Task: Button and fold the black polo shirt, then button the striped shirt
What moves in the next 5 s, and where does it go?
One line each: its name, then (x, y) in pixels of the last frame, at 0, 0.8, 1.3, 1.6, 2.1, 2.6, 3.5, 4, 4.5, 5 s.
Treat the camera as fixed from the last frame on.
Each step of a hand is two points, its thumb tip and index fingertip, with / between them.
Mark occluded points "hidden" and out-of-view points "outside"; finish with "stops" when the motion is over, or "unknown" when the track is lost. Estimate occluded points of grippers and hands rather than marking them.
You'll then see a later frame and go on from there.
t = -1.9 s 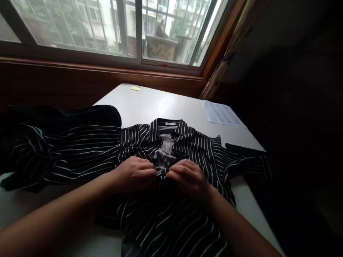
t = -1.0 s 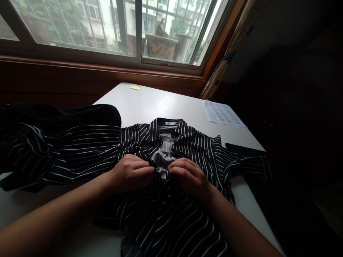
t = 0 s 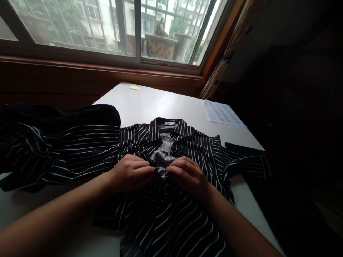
left hand: (153, 175)/(154, 173) (154, 175)/(155, 172) (154, 174)/(160, 168) (155, 175)/(160, 169) (154, 173)/(159, 171) (152, 168)/(155, 167) (152, 164)/(154, 163) (148, 159)/(152, 157) (159, 176)/(164, 168) (158, 175)/(160, 170)

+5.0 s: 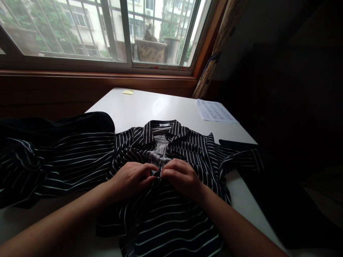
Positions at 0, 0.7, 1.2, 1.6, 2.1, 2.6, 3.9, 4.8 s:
left hand: (154, 178)/(156, 172) (150, 183)/(152, 183) (157, 186)/(153, 182) (154, 183)/(152, 184) (153, 185)/(152, 183) (151, 183)/(148, 184) (152, 183)/(150, 183) (136, 154)/(136, 155)
right hand: (165, 176)/(161, 177) (167, 177)/(161, 179) (163, 185)/(158, 184) (163, 179)/(159, 179) (162, 179)/(160, 179) (162, 181)/(157, 180) (162, 179)/(158, 179) (181, 153)/(180, 152)

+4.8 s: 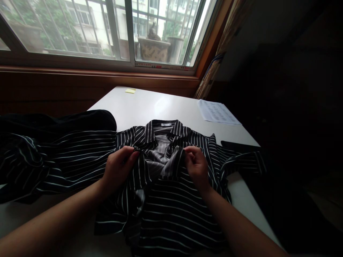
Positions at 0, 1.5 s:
left hand: (138, 153)/(138, 155) outside
right hand: (182, 154)/(182, 152) (167, 166)/(165, 164)

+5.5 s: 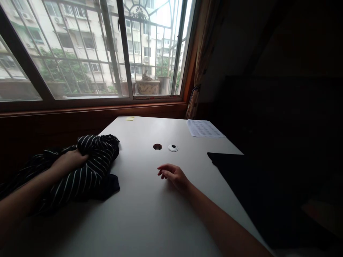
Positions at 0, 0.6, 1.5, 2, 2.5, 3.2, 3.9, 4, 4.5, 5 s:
black polo shirt: (255, 193) (255, 193) (258, 189) (188, 158) (157, 183) (160, 189) (165, 188) (165, 190) (161, 198) (145, 195)
right hand: (162, 171)/(158, 169) (163, 171)/(158, 170) (212, 153)/(216, 152) (193, 146)/(191, 151) (194, 144)/(187, 143) (166, 238)/(156, 204) (210, 134)/(210, 132) (210, 140)/(211, 138) (200, 172)/(203, 161) (176, 157)/(170, 148)

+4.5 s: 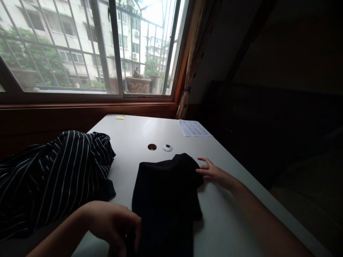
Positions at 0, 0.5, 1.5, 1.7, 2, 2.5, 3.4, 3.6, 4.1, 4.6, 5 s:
black polo shirt: (166, 200) (164, 201) (154, 198) (153, 201) (149, 202) (145, 204) (156, 201) (158, 199) (159, 200) (161, 204) (162, 207)
left hand: (125, 256)/(138, 244) (147, 198)/(150, 181) (116, 163)/(120, 159) (111, 160)/(116, 156) (103, 158)/(108, 154) (127, 173)/(124, 155) (120, 166)/(122, 156) (127, 167)/(129, 159) (143, 204)/(158, 197) (127, 205)/(124, 208) (137, 180)/(142, 171)
right hand: (197, 170)/(198, 159) (180, 158)/(172, 149) (177, 172)/(176, 162) (170, 182)/(168, 177) (161, 205)/(160, 199) (161, 181)/(157, 170) (206, 146)/(204, 145) (195, 155)/(197, 150) (175, 216)/(167, 197) (198, 209)/(195, 209) (178, 161)/(176, 153)

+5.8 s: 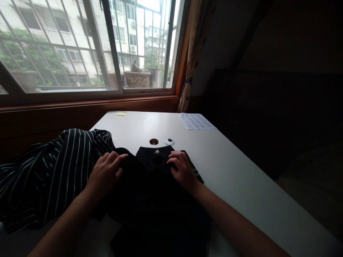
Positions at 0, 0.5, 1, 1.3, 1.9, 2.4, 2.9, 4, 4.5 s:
black polo shirt: (155, 200) (158, 203) (161, 199) stops
left hand: (120, 166)/(128, 156) (146, 187)/(155, 188) (153, 158)/(155, 156) (157, 163)/(158, 161) (158, 164)/(159, 165) (164, 173)/(163, 174) (161, 170)/(163, 169) (157, 166)/(160, 163) (160, 163)/(161, 164)
right hand: (174, 165)/(168, 164) (173, 166)/(170, 165) (174, 159)/(174, 159) (174, 157)/(174, 159) (167, 167)/(164, 161) (170, 162)/(167, 161) (172, 161)/(171, 157) (165, 169)/(162, 162) (166, 168)/(162, 162)

